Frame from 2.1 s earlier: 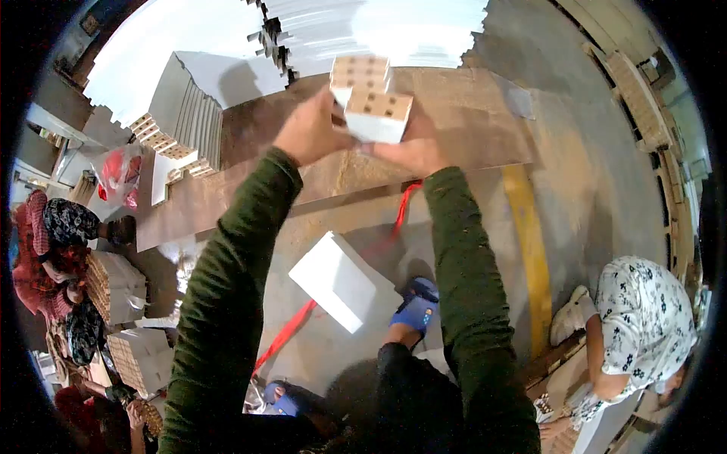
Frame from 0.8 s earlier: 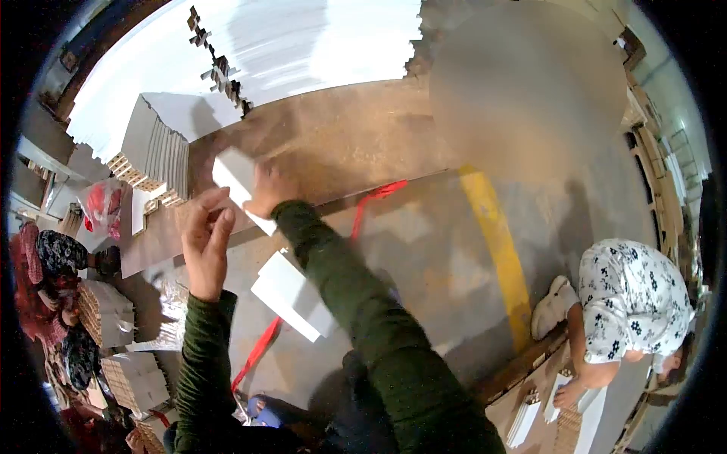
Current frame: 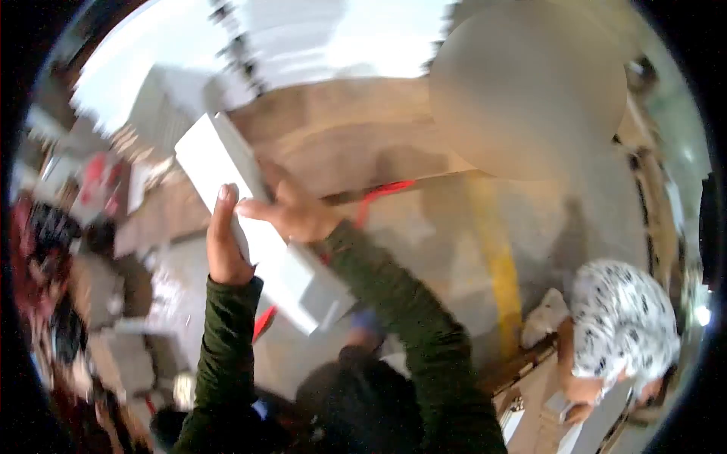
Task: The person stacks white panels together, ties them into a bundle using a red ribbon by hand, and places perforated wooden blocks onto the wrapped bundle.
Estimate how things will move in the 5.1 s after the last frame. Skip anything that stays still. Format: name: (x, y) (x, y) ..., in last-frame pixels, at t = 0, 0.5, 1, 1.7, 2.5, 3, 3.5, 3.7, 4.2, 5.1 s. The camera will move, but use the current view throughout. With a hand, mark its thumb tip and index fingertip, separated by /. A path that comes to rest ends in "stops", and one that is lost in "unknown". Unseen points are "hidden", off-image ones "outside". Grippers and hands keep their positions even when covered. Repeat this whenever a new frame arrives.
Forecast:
handful of white panels: (233, 187) (256, 317) (267, 294) (262, 315) (275, 302) (276, 306) (276, 306) (276, 306) hidden hidden
handful of white panels: (153, 113) (153, 113) (153, 113) (153, 113) (153, 113) (153, 113) (148, 115) (154, 130) (156, 149) (233, 115)
left hand: (221, 194)/(242, 179) (263, 322)/(271, 312) (262, 306)/(266, 297) (264, 318)/(253, 312) (289, 310)/(266, 304) (270, 311)/(252, 298) (160, 142)/(127, 147) (161, 162)/(133, 160) (125, 137)/(153, 139) (227, 143)/(225, 113)
right hand: (243, 209)/(246, 164) (290, 274)/(289, 251) (295, 250)/(300, 232) (303, 277)/(305, 249) (322, 243)/(313, 260) (321, 244)/(310, 256) (355, 217)/(343, 219) (362, 195)/(349, 193) (140, 133)/(163, 116) (221, 116)/(229, 99)

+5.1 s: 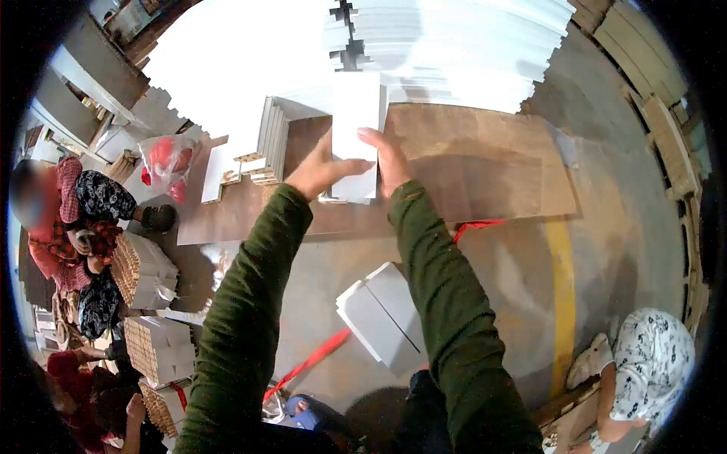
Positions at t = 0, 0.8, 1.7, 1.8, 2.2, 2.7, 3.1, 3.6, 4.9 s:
handful of white panels: (357, 131) (418, 177) (418, 197) (345, 263) (335, 345) (352, 331) (348, 329) (350, 338) (350, 338)
handful of white panels: hidden (345, 163) (345, 163) (345, 163) (345, 163) (345, 163) (345, 163) (353, 145) (426, 171)
left hand: (365, 164)/(351, 128) (412, 201)/(426, 161) (444, 226)/(407, 173) (356, 287)/(363, 248) (342, 352)/(337, 337) (358, 338)/(352, 327) (355, 355)/(343, 336) (355, 176)/(328, 143) (399, 190)/(389, 138)
right hand: (360, 132)/(358, 113) (418, 211)/(436, 163) (445, 191)/(417, 161) (419, 255)/(369, 202) (406, 297)/(403, 274) (411, 291)/(396, 295) (415, 285)/(402, 275) (440, 271)/(437, 256) (416, 186)/(429, 165)

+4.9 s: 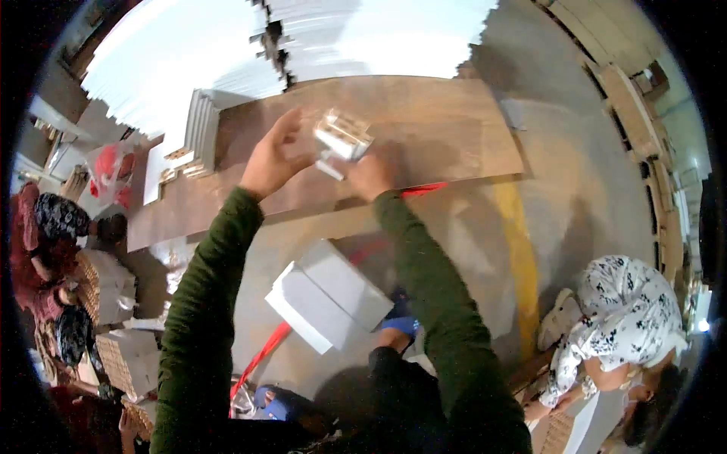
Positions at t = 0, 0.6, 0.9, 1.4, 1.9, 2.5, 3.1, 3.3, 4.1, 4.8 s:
handful of white panels: (341, 138) (359, 144) (219, 277) (293, 322) (295, 320) hidden hidden hidden hidden hidden
handful of white panels: (193, 127) (193, 127) (193, 127) (193, 127) (193, 127) (188, 156) (311, 123) (330, 140) (360, 126) (240, 293)
left hand: (313, 161)/(299, 110) (320, 144)/(305, 117) (215, 279)/(205, 252) (305, 332)/(286, 321) (201, 186)/(164, 195) (170, 187)/(171, 184) (284, 186)/(277, 140) (309, 178)/(299, 131) (355, 121)/(349, 104) (239, 332)/(213, 302)
right hand: (331, 154)/(346, 132) (381, 132)/(353, 130) (268, 236)/(266, 214) (339, 280)/(328, 280) (341, 279)/(325, 265) (341, 279)/(328, 251) (285, 147)/(301, 108) (313, 168)/(327, 129) (380, 123)/(345, 107) (278, 271)/(281, 232)

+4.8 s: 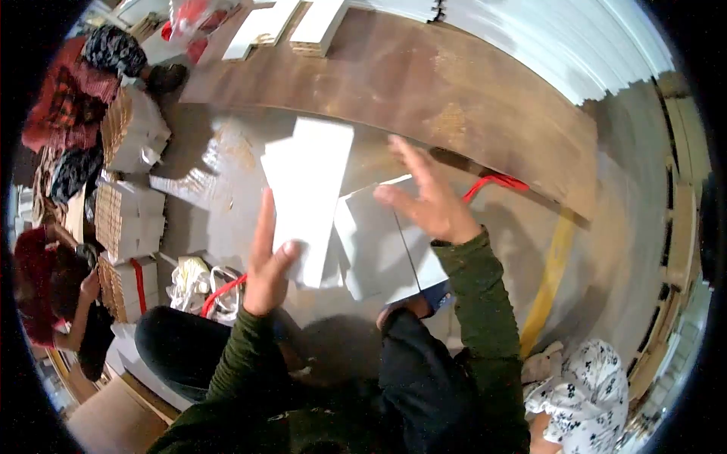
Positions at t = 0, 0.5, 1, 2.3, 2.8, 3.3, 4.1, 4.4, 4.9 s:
handful of white panels: (309, 199) (349, 233) (339, 222) (359, 238) hidden hidden hidden hidden hidden
handful of white panels: (319, 25) (319, 25) (319, 25) (322, 14) (245, 39) (328, 19) (340, 200) (323, 218) (350, 241)
left hand: (296, 246)/(271, 195) (355, 277)/(331, 242) (334, 276)/(321, 247) (332, 38)/(301, 15) (289, 55)/(272, 29) (301, 44)/(302, 9) (369, 242)/(336, 211) (356, 253)/(321, 219) (361, 293)/(333, 244)
right hand: (383, 197)/(391, 154) (406, 206)/(414, 173) (346, 249)/(353, 185) (416, 240)/(441, 183) (437, 213)/(473, 160) (459, 209)/(484, 166) (415, 231)/(434, 182) (411, 241)/(438, 178) (414, 239)/(440, 181)

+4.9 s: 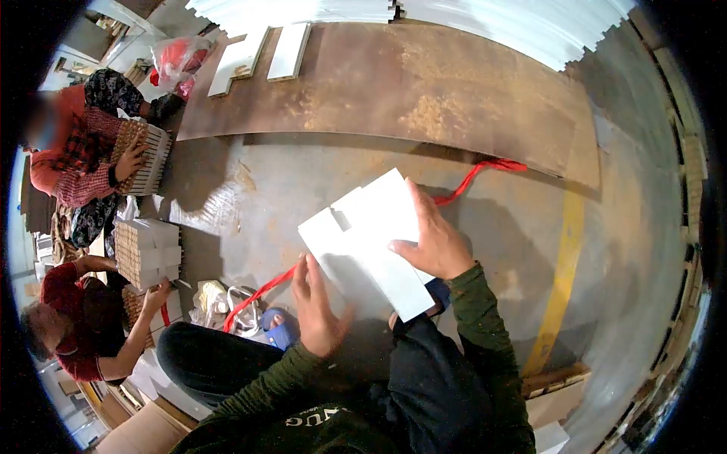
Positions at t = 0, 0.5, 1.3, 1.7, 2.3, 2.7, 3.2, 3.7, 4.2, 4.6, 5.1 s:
red ribbon: (278, 280) (278, 280) (278, 280) (278, 280) (474, 202) (487, 228) (508, 273) (548, 202) (491, 207) (387, 96) (377, 97)
handful of white panels: (338, 252) (331, 235) (340, 257) hidden hidden hidden hidden hidden hidden hidden hidden
left hand: (352, 301)/(314, 256) (387, 283)/(376, 232) (293, 238)/(289, 230) (304, 237)/(314, 231) (322, 302)/(318, 278) (382, 246)/(384, 222) (408, 229)/(404, 239) (428, 255)/(433, 213) (437, 250)/(445, 217) (363, 133)/(363, 125) (372, 127)/(368, 121)
right hand: (396, 243)/(415, 181) (401, 231)/(414, 175) (410, 228)/(415, 185) (425, 210)/(419, 187) (473, 196)/(473, 193) (389, 255)/(389, 247) (430, 225)/(431, 214) (434, 178)/(422, 180) (385, 148)/(380, 157) (380, 148)/(372, 150) (379, 156)/(374, 162)

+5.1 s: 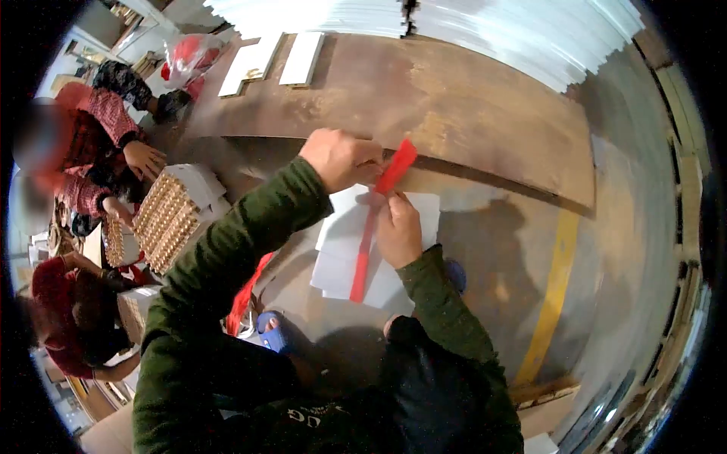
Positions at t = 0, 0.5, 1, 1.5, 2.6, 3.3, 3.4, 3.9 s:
red ribbon: (377, 200) (356, 184) (300, 190) (371, 184) (360, 229) (353, 276) (349, 266) (362, 252)
large stack of white panels: (369, 250) (376, 251) (388, 249) (410, 250) (385, 239) (373, 232) stops
left hand: (371, 169)/(368, 162) (307, 128)/(317, 123) (357, 157)/(365, 149) (387, 267)/(395, 267) (405, 303)/(412, 303) (388, 342)/(388, 326) (386, 345)/(385, 327) (411, 327)/(410, 314)
right hand: (376, 198)/(371, 203) (388, 202)/(377, 211) (429, 226)/(416, 240) (416, 202)/(424, 213) (396, 187)/(392, 184) (347, 190)/(356, 170) (352, 188)/(358, 172) (358, 188)/(354, 173)

